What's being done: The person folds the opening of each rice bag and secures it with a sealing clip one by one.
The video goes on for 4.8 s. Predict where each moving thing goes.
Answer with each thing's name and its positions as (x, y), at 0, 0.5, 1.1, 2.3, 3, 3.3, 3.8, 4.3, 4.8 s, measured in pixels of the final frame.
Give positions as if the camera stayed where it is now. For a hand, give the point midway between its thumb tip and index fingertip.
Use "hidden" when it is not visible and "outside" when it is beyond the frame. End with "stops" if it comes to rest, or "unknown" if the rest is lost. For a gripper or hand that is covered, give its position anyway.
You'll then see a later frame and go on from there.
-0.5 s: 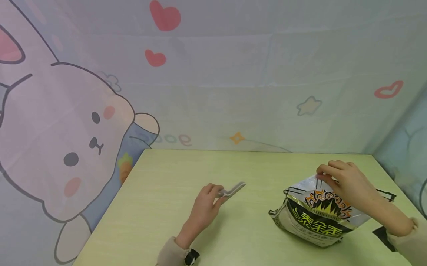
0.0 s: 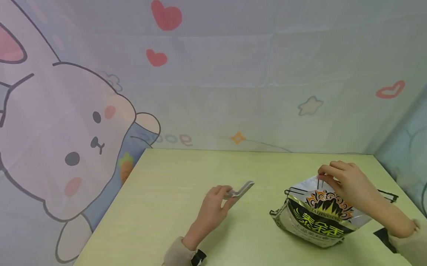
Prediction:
piano-pattern sealing clip: (239, 193) (248, 190) (261, 189) (274, 186) (282, 187) (284, 187) stops
left hand: (232, 191) (240, 188) (252, 187) (263, 182) (270, 181) (273, 180) stops

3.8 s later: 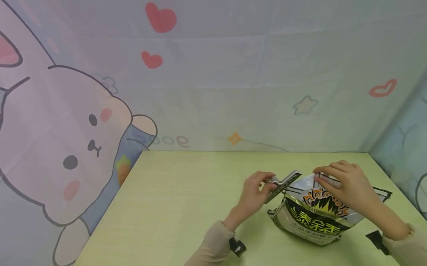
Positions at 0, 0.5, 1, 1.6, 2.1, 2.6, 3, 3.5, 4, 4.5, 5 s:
piano-pattern sealing clip: (282, 185) (280, 185) (283, 183) (286, 183) (289, 182) (292, 182) (295, 182) (300, 181) (304, 181) stops
left hand: (271, 178) (270, 177) (270, 177) (273, 175) (274, 175) (276, 174) (279, 174) (282, 173) stops
right hand: (306, 175) (307, 175) (306, 175) (307, 173) (308, 173) (308, 173) (307, 170) (308, 169) (309, 170) (312, 175) (318, 177)

